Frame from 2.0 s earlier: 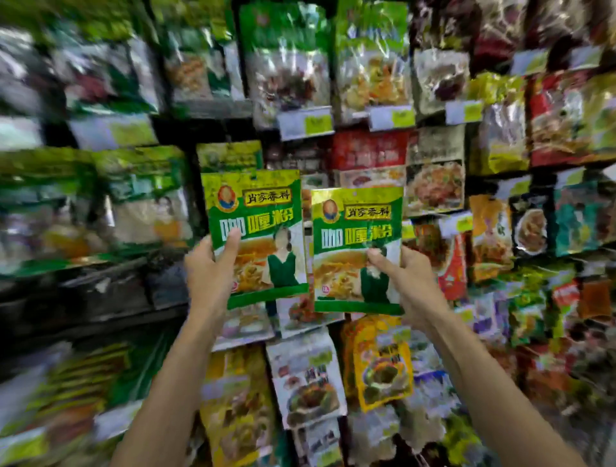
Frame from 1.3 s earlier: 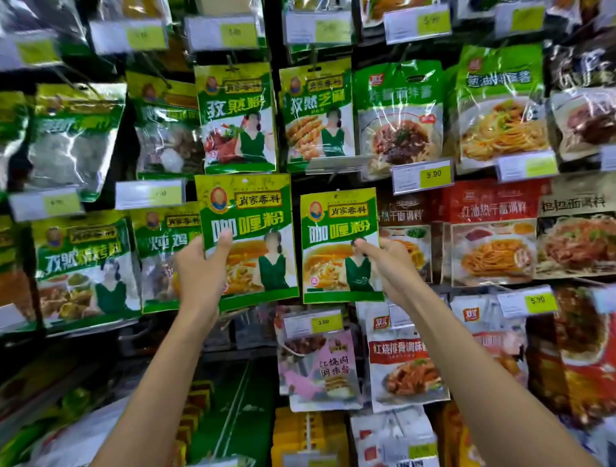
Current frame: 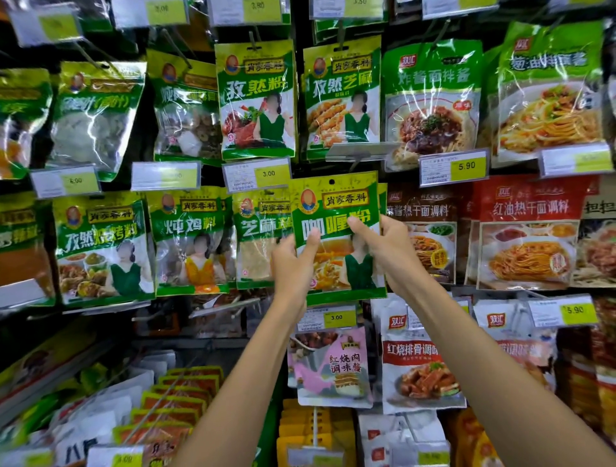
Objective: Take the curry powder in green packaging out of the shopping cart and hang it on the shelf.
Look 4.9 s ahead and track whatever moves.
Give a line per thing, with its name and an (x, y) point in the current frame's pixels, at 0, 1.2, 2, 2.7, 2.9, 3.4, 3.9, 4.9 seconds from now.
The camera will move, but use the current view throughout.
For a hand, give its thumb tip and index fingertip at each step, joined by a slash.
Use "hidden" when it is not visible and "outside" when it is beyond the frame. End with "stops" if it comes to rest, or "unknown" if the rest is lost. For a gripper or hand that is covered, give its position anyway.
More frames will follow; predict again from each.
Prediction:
green curry powder packet: (338, 238) (360, 232) (360, 220) stops
left hand: (317, 224)/(315, 244) (268, 175)/(258, 154) (310, 219)/(310, 204) outside outside outside outside outside
right hand: (346, 213)/(361, 221) (370, 215)/(371, 225) (404, 255)/(406, 252) outside unknown

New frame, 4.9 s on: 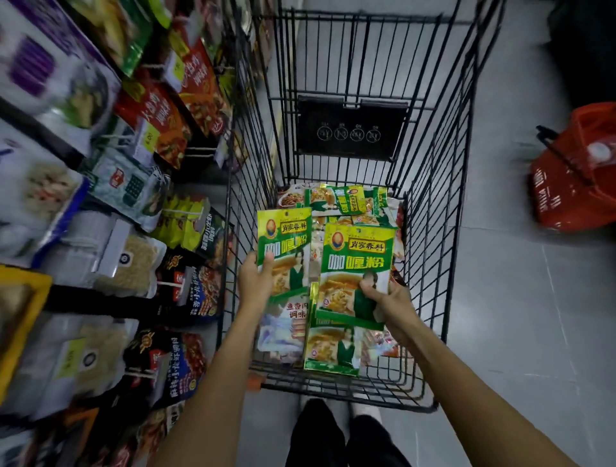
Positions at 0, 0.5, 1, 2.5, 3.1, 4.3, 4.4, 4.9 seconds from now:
green curry powder packet: (354, 275) (165, 163) hidden hidden hidden hidden hidden hidden
green curry powder packet: (284, 254) outside hidden hidden hidden hidden hidden hidden
left hand: (269, 249)/(271, 254) outside unknown
right hand: (358, 286)/(361, 292) (195, 173)/(214, 192) unknown

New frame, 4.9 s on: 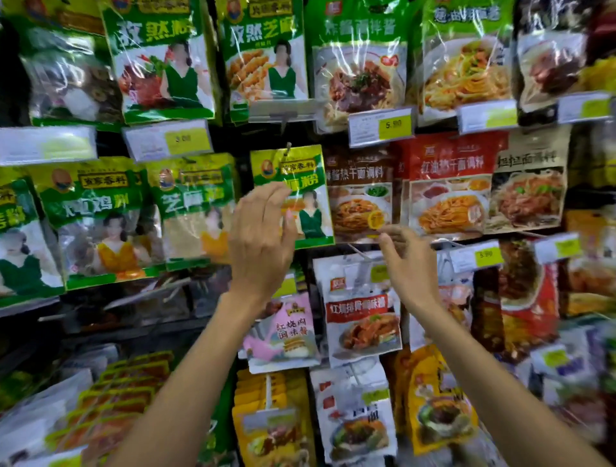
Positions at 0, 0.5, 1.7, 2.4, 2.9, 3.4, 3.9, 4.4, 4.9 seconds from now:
green curry powder packet: hidden outside outside outside outside outside (413, 238) (294, 208) (295, 197)
green curry powder packet: hidden hidden outside outside outside (584, 374) (295, 238) (164, 207) (176, 203)
left hand: (284, 207)/(283, 188) outside outside outside outside (517, 337)/(519, 341) (252, 218)/(266, 234) (122, 185)/(144, 219) (144, 184)/(143, 222)
right hand: (381, 232)/(378, 227) outside outside outside outside outside (429, 250)/(425, 259) (306, 211)/(321, 222) (305, 198)/(306, 207)

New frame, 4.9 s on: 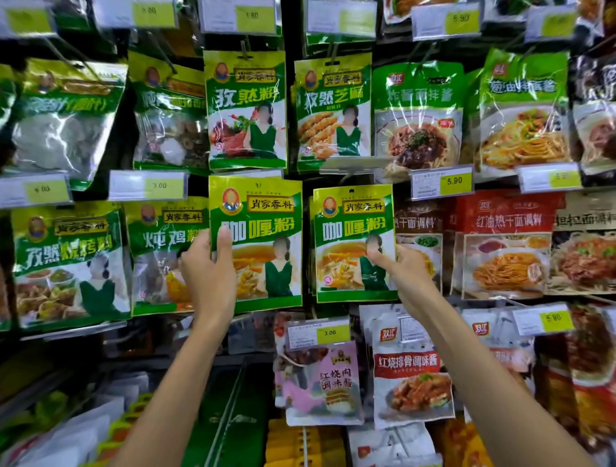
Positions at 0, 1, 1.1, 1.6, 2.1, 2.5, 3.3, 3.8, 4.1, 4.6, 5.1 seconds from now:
green curry powder packet: (354, 243) (377, 227) (377, 227) (377, 227) hidden hidden hidden hidden hidden hidden hidden
green curry powder packet: (256, 244) (330, 256) (336, 256) (358, 251) (353, 250) (344, 245) (326, 239) stops
left hand: (224, 223)/(220, 258) (301, 236)/(300, 266) (309, 237)/(315, 259) (260, 193)/(246, 165) (261, 188)/(248, 166) (262, 189)/(248, 165) (486, 360)/(484, 354) outside outside outside outside
right hand: (363, 244)/(362, 252) (348, 243)/(346, 254) (351, 246)/(357, 262) (372, 244)/(368, 250) (366, 241)/(363, 245) (356, 237)/(362, 253) (579, 390)/(561, 399) outside unknown

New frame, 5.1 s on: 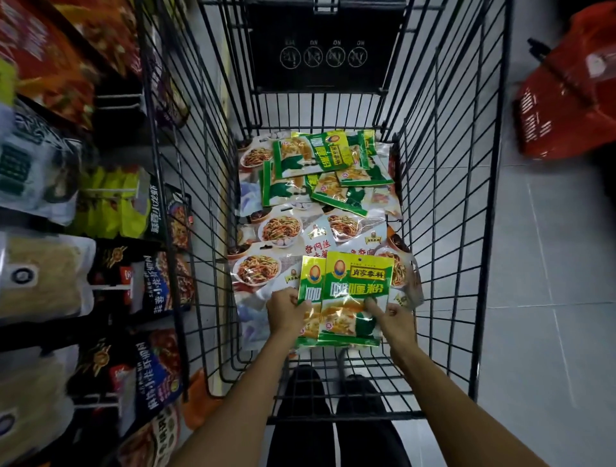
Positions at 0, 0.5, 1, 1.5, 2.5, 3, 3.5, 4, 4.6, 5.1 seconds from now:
green curry powder packet: (354, 299) (366, 282) (329, 136) hidden hidden hidden hidden hidden hidden hidden
green curry powder packet: (310, 300) (288, 268) outside hidden hidden hidden hidden hidden hidden hidden
left hand: (307, 302)/(302, 307) (271, 259)/(271, 254) outside/(46, 263) unknown
right hand: (368, 301)/(371, 311) (370, 284)/(370, 284) (335, 147)/(348, 179) unknown

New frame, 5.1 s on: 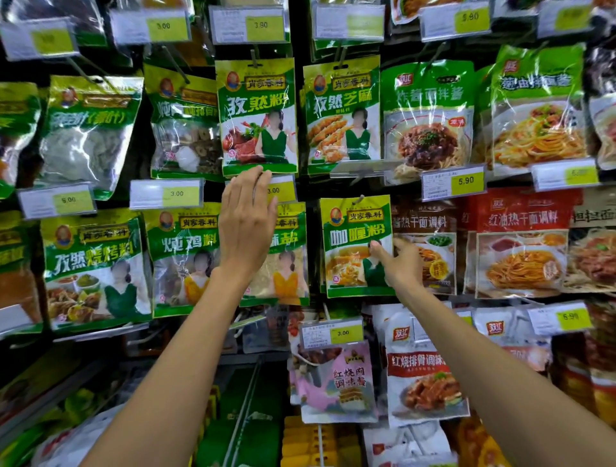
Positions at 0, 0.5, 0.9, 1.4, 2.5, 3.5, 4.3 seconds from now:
left hand: (271, 194)/(262, 171) (513, 382)/(521, 398) outside outside outside outside outside
right hand: (372, 240)/(376, 253) outside outside unknown

